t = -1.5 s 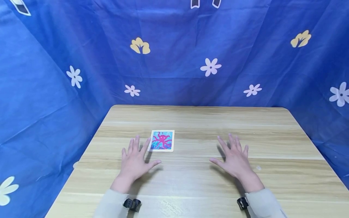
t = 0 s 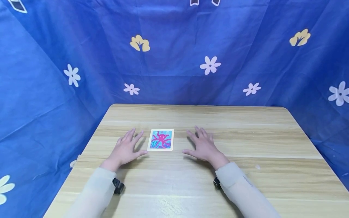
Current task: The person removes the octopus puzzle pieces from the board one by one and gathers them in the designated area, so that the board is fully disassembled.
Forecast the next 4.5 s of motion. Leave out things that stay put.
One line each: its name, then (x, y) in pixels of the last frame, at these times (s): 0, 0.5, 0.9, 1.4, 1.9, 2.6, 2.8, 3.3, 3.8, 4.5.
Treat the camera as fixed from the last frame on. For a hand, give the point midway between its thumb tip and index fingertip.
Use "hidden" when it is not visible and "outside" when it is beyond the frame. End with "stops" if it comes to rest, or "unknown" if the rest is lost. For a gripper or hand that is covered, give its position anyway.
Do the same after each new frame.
wooden octopus puzzle board: (161, 140) (161, 140) (161, 140) (161, 140) (160, 140) (164, 139) (165, 140) (172, 143) (177, 146) (186, 151)
blue corner puzzle piece with pink tentacle: (155, 134) (155, 134) (155, 134) (156, 134) (156, 133) (158, 133) (159, 134) (166, 137) (172, 139) (180, 144)
blue and pink edge puzzle piece: (162, 133) (162, 133) (162, 133) (162, 133) (162, 133) (164, 133) (166, 134) (172, 136) (178, 139) (186, 143)
light blue corner puzzle piece: (168, 134) (168, 134) (168, 134) (169, 134) (168, 134) (171, 133) (172, 134) (179, 137) (185, 140) (193, 144)
left hand: (135, 142) (137, 141) (138, 141) (138, 142) (138, 143) (142, 143) (143, 144) (150, 147) (156, 151) (164, 156)
right hand: (175, 141) (168, 140) (164, 140) (162, 142) unknown

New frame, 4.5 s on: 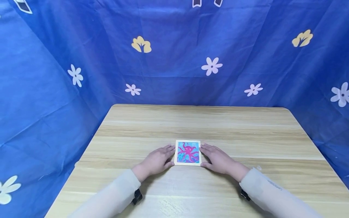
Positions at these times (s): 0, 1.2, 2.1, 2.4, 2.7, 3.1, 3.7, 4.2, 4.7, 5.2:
wooden octopus puzzle board: (188, 153) (196, 162) stops
blue corner puzzle piece with pink tentacle: (182, 145) (189, 154) (190, 155) stops
blue and pink edge puzzle piece: (188, 145) (196, 154) stops
light blue corner puzzle piece: (195, 145) (203, 154) stops
left hand: (166, 157) (174, 168) (175, 169) (173, 167) (175, 170) stops
right hand: (191, 157) (200, 168) (202, 168) (201, 162) (197, 155) (193, 151) (181, 152) (179, 153) (179, 155) (180, 158)

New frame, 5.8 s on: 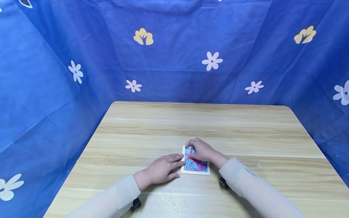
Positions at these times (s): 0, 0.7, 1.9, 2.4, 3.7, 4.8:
blue corner puzzle piece with pink tentacle: (189, 151) (187, 149) (194, 145) (203, 144) (211, 141) (210, 141)
right hand: (178, 153) (177, 150) (185, 143) (194, 143) (202, 140) (202, 139)

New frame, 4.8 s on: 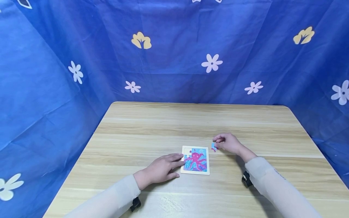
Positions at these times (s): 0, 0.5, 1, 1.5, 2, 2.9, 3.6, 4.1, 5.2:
blue and pink edge puzzle piece: (195, 151) (195, 151) (195, 151) (195, 151) (195, 151) (197, 153) (197, 153) (197, 153) (209, 146)
left hand: (173, 170) (175, 172) (181, 173) (185, 174) stops
right hand: (205, 144) (201, 144) (195, 148) (190, 150) (186, 154) (185, 158) (186, 156) (188, 155) (201, 148)

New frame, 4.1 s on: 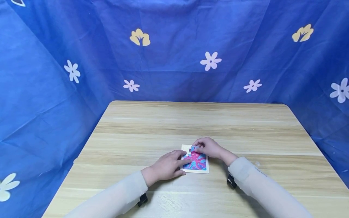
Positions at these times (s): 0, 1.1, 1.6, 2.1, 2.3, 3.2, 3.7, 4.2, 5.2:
blue and pink edge puzzle piece: (194, 149) (206, 142) (215, 143) (222, 144) (224, 145) stops
right hand: (185, 150) (198, 143) (207, 142) (214, 144) (215, 145) (216, 146) (213, 143) (202, 145) (191, 152)

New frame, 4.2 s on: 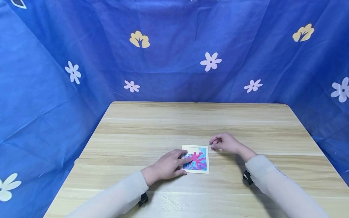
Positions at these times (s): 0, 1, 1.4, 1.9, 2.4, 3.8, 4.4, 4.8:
light blue corner puzzle piece: (202, 151) (202, 151) (202, 151) (203, 151) (203, 150) (215, 143) (226, 144) (232, 145)
right hand: (203, 146) (192, 153) (192, 153) (193, 154) (194, 150) (207, 142) (218, 142) (225, 144)

